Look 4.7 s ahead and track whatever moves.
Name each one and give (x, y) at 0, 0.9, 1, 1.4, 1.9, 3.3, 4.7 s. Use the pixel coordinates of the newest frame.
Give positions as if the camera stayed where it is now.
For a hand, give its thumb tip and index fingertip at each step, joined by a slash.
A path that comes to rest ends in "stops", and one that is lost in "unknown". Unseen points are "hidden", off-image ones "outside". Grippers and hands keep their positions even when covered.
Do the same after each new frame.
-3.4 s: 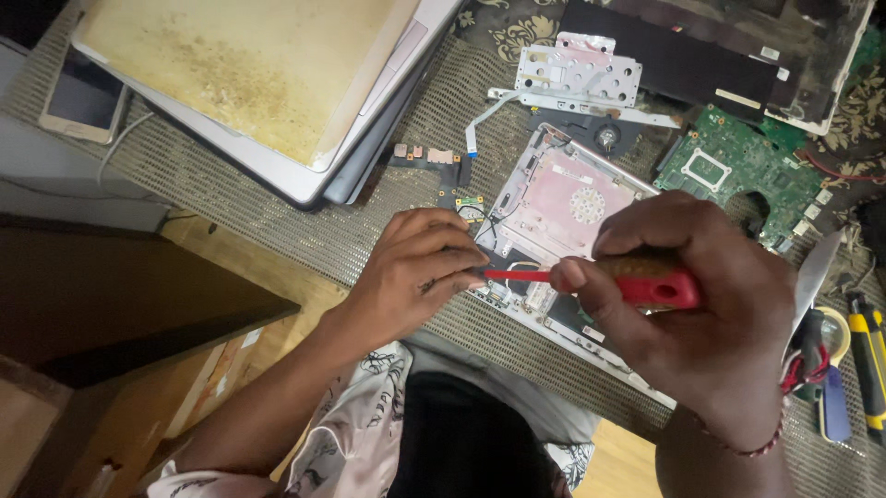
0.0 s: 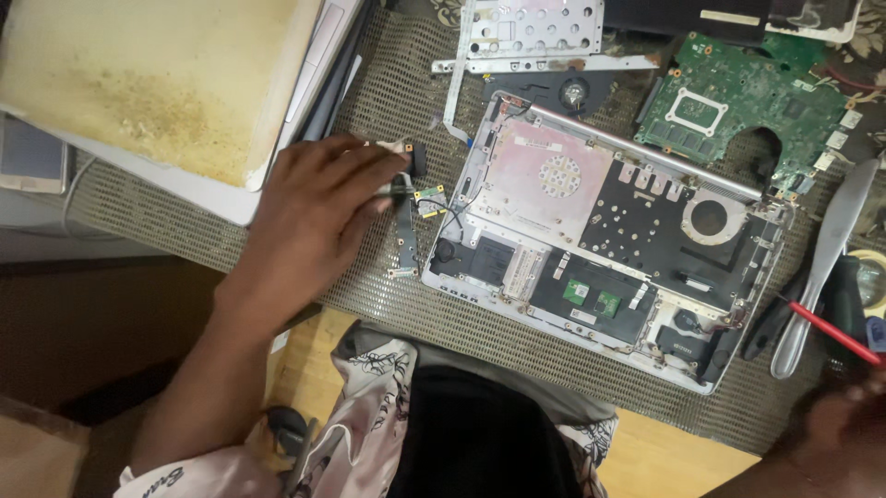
red screwdriver: (851, 344) (863, 342) (865, 347) (857, 354) stops
left hand: (387, 210)/(408, 168) (454, 293)/(466, 260) (457, 295)/(464, 263) (446, 294)/(460, 266) (460, 315)/(466, 274) (595, 265)/(626, 241) (622, 283)/(576, 282)

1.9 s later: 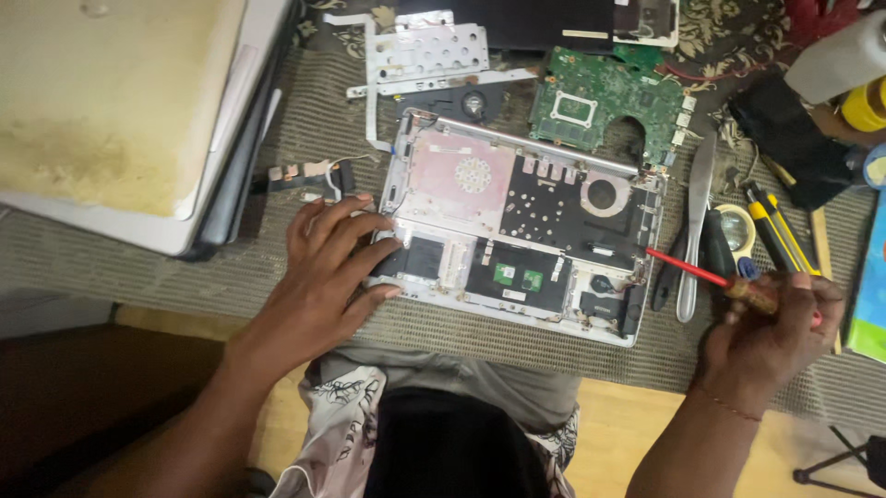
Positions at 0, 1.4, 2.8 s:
left hand: (402, 297)/(402, 258) (515, 236)/(537, 213) (541, 249)/(504, 256)

